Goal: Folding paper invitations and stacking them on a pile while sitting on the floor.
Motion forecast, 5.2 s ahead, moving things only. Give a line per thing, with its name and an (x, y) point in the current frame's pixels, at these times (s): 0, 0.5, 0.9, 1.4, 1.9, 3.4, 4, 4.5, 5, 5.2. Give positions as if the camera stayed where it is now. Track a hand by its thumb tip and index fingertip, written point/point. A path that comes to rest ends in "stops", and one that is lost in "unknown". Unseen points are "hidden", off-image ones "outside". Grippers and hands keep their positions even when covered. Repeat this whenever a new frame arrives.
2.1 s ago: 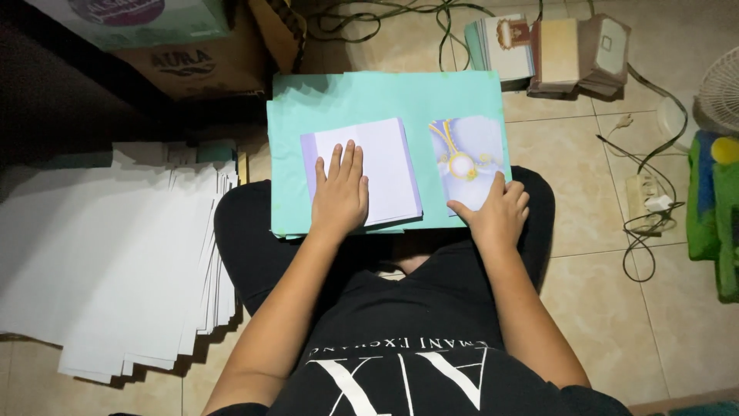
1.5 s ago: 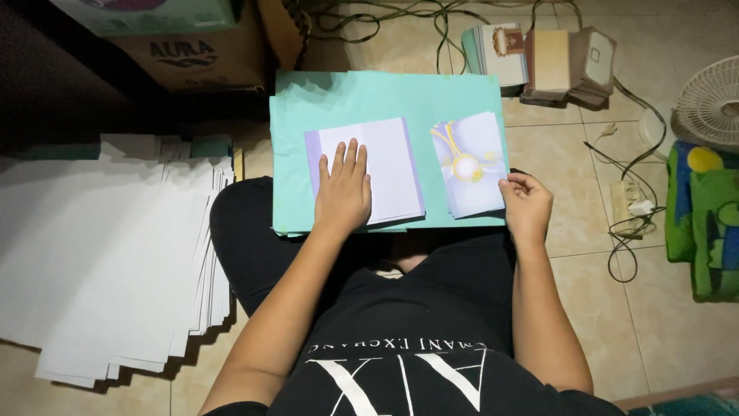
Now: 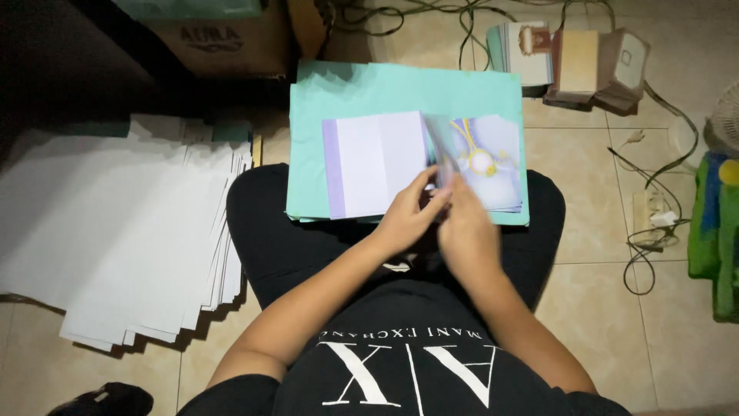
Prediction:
lavender and gold invitation card: (441, 156) (423, 159) (411, 162) (414, 163) (384, 168) (378, 168) stops
left hand: (449, 193)/(444, 168) (405, 187)/(385, 164) (433, 200)/(414, 185) (398, 180)/(398, 173) (357, 183)/(334, 148) (375, 176)/(348, 149) (375, 176)/(353, 150) (368, 175)/(351, 149) stops
right hand: (454, 206)/(451, 178) (448, 200)/(460, 184) (422, 227)/(437, 189) (443, 193)/(452, 164) (427, 188)/(441, 156) (403, 198)/(409, 171) (388, 193)/(381, 165) (378, 182)/(377, 147) (372, 159)/(375, 127) (379, 198)/(379, 164)

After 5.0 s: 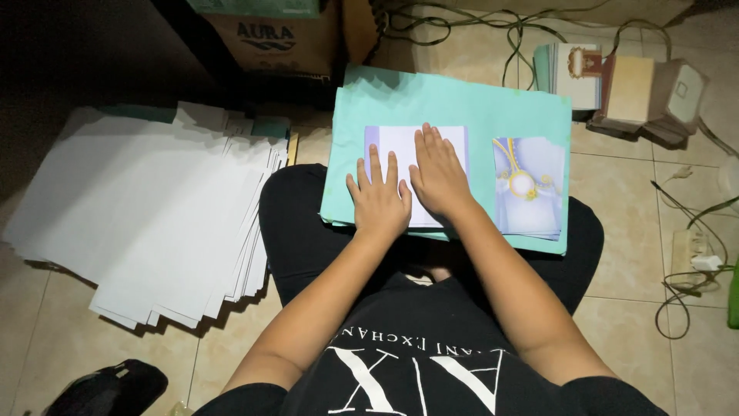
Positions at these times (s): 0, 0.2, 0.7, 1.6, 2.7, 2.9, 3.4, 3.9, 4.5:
left hand: (403, 184)/(391, 155) (404, 184)/(392, 156) (407, 184)/(391, 156) (417, 185)/(406, 153) (414, 185)/(407, 154) (433, 168)/(421, 139) (426, 201)/(427, 167) (420, 189)/(416, 159) (405, 190)/(395, 159)
right hand: (412, 167)/(418, 134) (415, 207)/(418, 172) (442, 172)/(442, 146) (423, 210)/(428, 179) (434, 178)/(441, 149) (436, 185)/(440, 155) (441, 184)/(440, 154) (440, 183)/(440, 153) (421, 162)/(423, 132)

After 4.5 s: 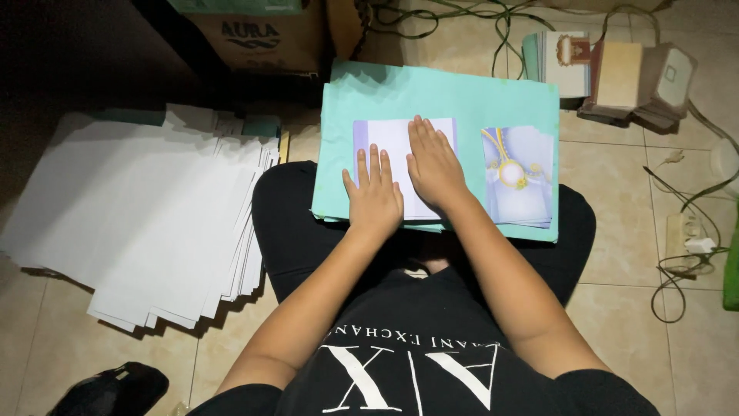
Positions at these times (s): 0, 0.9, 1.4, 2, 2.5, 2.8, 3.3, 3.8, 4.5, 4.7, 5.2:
lavender and gold invitation card: (517, 174) (517, 174) (517, 174) (517, 174) (517, 174) (517, 174) (517, 174) (522, 175) (419, 170) (411, 170) (408, 169)
left hand: (394, 183)/(384, 153) (417, 162)/(397, 135) (419, 190)/(419, 160) (417, 189)/(417, 157) (415, 179)/(416, 146) (416, 179)/(416, 146) (416, 179)/(417, 146) (415, 179)/(415, 146) (380, 166)/(367, 142) (372, 169)/(353, 137) (380, 170)/(366, 147)
right hand: (410, 155)/(411, 125) (435, 170)/(434, 138) (436, 170)/(434, 136) (436, 168)/(434, 138) (457, 199)/(454, 179) (504, 217)/(560, 200) (505, 215)/(553, 203) (518, 216)/(559, 201) (396, 230)/(408, 191) (421, 234)/(448, 178) (424, 226)/(443, 176)

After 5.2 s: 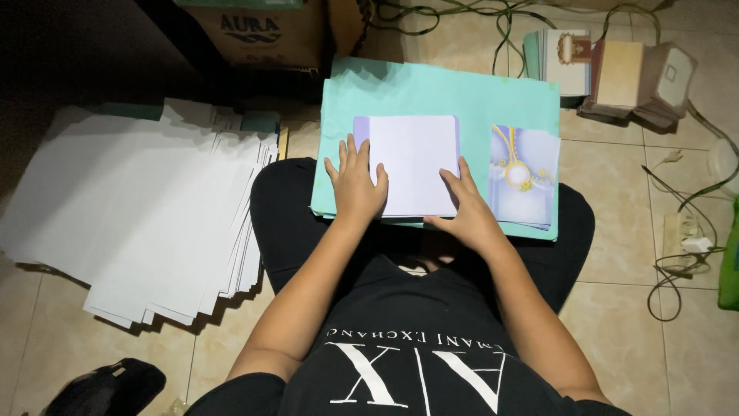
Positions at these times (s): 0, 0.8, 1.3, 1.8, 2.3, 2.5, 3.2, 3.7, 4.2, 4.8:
left hand: (380, 167)/(366, 143) (400, 170)/(372, 139) (401, 171)/(373, 138) (400, 170)/(372, 138) (397, 171)/(371, 139) (396, 169)/(372, 141) (403, 165)/(396, 137) stops
right hand: (424, 223)/(443, 173) (408, 195)/(414, 165) (409, 203)/(408, 167) (408, 202)/(410, 167) (413, 152)/(420, 127) (434, 160)/(434, 136) (424, 166)/(431, 139) (411, 163)/(411, 131) stops

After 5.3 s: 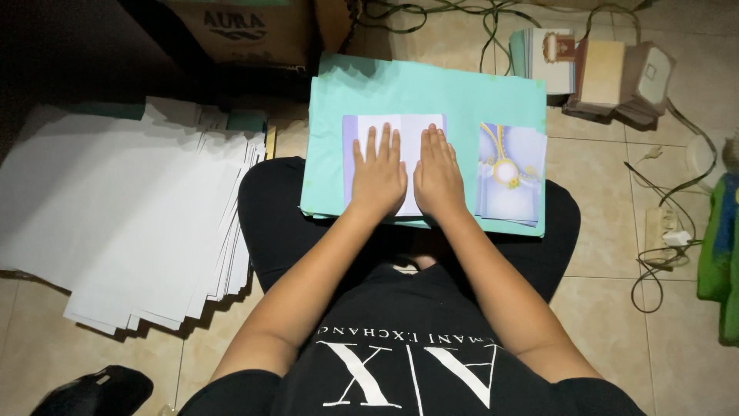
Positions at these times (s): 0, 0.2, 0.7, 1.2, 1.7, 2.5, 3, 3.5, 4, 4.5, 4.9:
left hand: (402, 164)/(395, 133) (408, 144)/(404, 117) (395, 170)/(390, 141) (389, 170)/(385, 140) (388, 172)/(381, 140) (389, 170)/(380, 141) (406, 141)/(400, 113) (398, 179)/(394, 148) (390, 177)/(385, 145) (390, 177)/(384, 146) (407, 158)/(394, 127)
right hand: (421, 163)/(424, 135) (421, 165)/(425, 135) (414, 169)/(421, 139) (400, 157)/(397, 126) (397, 154)/(393, 123) (417, 158)/(417, 130) (423, 163)/(422, 136) (409, 174)/(410, 148) (403, 168)/(402, 139) (403, 151)/(402, 123) (417, 166)/(420, 138)

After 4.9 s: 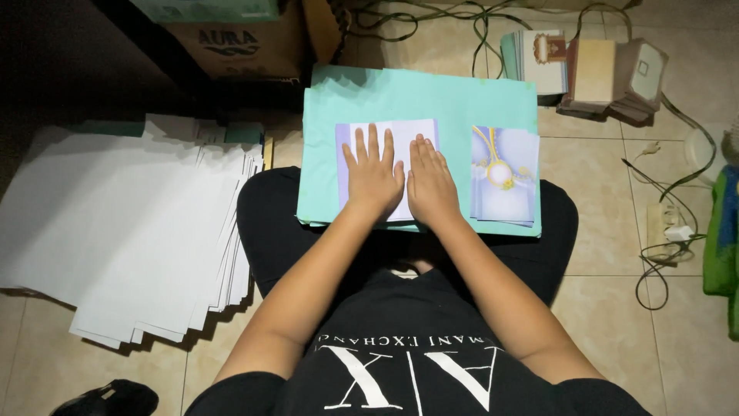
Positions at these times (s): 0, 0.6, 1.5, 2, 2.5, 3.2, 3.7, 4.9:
lavender and gold invitation card: (503, 174) (503, 174) (503, 174) (503, 174) (503, 174) (472, 172) (430, 189) (390, 171)
left hand: (401, 164)/(387, 134) (403, 189)/(402, 158) (400, 175)/(396, 143) unknown
right hand: (411, 171)/(413, 144) (411, 172)/(413, 143) (412, 174)/(413, 146) (492, 211)/(529, 195) (494, 212)/(538, 196) (443, 197)/(442, 186) (408, 247)/(417, 185) (410, 230)/(415, 184)

